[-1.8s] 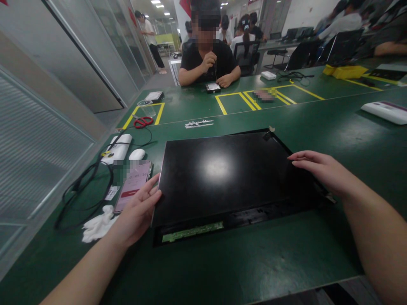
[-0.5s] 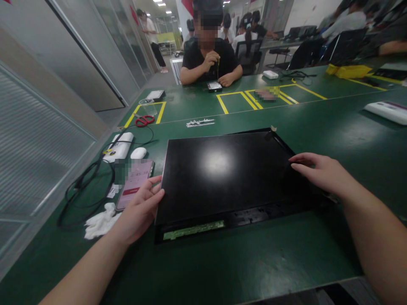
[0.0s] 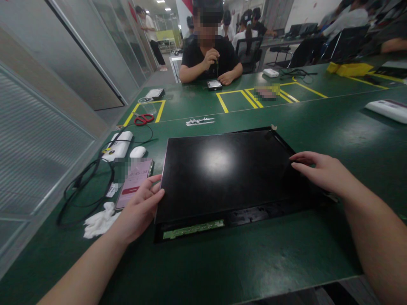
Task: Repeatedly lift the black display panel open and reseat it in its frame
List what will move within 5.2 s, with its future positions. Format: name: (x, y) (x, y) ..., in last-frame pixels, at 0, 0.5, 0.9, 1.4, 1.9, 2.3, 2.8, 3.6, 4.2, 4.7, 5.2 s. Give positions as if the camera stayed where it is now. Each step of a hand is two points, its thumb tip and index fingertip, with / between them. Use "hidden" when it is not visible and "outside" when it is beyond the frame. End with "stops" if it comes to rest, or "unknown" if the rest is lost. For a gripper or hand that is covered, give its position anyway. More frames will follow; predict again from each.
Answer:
left hand: (171, 190)/(167, 177) (173, 192)/(167, 178) (175, 195)/(167, 178) (174, 192)/(170, 172) (171, 193)/(167, 178) (173, 194)/(170, 181) (171, 196)/(170, 180) (172, 196)/(173, 180) stops

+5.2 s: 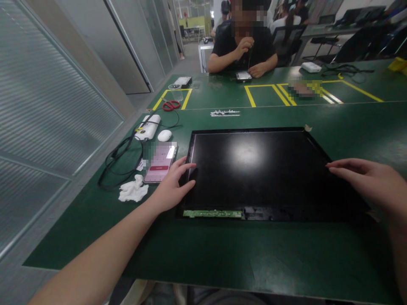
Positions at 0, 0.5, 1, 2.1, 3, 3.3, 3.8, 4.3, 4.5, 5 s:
left hand: (194, 181)/(196, 167) (196, 203)/(194, 206) (195, 202)/(200, 203) (196, 203)/(199, 206) (190, 179)/(194, 176) (194, 186)/(195, 169) (195, 187)/(199, 175) (195, 187)/(199, 175) (195, 187)/(200, 175) (195, 185)/(195, 170)

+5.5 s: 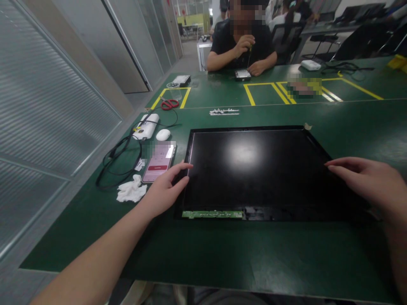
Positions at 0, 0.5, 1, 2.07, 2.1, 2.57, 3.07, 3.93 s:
black display panel: (259, 166) (260, 164) (259, 163) (259, 162) (259, 162) (258, 162) (258, 162) (265, 153)
left hand: (190, 177)/(193, 167) (194, 170)/(189, 160) (185, 170)/(186, 157) (194, 173)/(198, 156) (192, 172)/(198, 155) (193, 182)/(196, 158) (194, 185)/(194, 157) (191, 193)/(190, 154)
right hand: (329, 167)/(328, 169) (335, 166)/(332, 168) (336, 166)/(332, 167) (333, 167)/(331, 168) (333, 167)/(331, 168) (334, 168)/(331, 168) (332, 167)/(331, 167) (341, 161)/(339, 163)

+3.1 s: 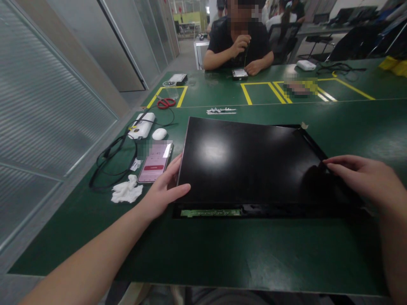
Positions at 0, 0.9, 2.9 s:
black display panel: (255, 161) (262, 152) (384, 145)
left hand: (191, 185)/(191, 156) (188, 193)/(187, 153) (195, 191)/(205, 177)
right hand: (327, 166)/(325, 166) (335, 160)/(333, 161) outside

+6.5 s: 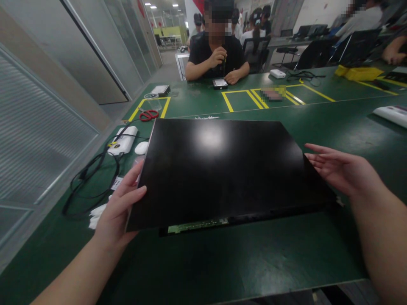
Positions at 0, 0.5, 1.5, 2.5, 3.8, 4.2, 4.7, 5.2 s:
black display panel: (228, 168) (231, 167) (236, 170) stops
left hand: (153, 184)/(151, 158) (167, 185)/(162, 162) (178, 186)/(172, 165) (173, 189)/(169, 172) (182, 193)/(175, 176) (183, 195)/(175, 176) (183, 196)/(175, 177) (182, 201)/(175, 177)
right hand: (315, 156)/(305, 147) (311, 158)/(309, 148) (301, 159)/(298, 156) (302, 160)/(297, 158) (300, 159)/(295, 159) (313, 156)/(307, 155) (310, 162)/(301, 162) (300, 164)/(296, 160)

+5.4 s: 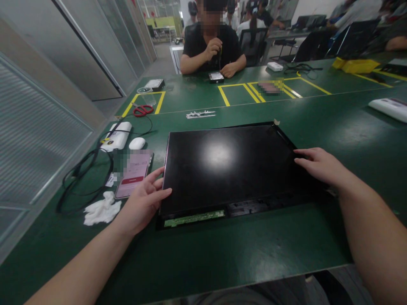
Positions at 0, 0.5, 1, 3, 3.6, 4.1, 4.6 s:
left hand: (178, 192)/(172, 168) (176, 188)/(169, 170) (172, 190)/(172, 174) (175, 212)/(182, 188) (173, 211)/(182, 189) (175, 213)/(182, 188) (177, 212)/(182, 188)

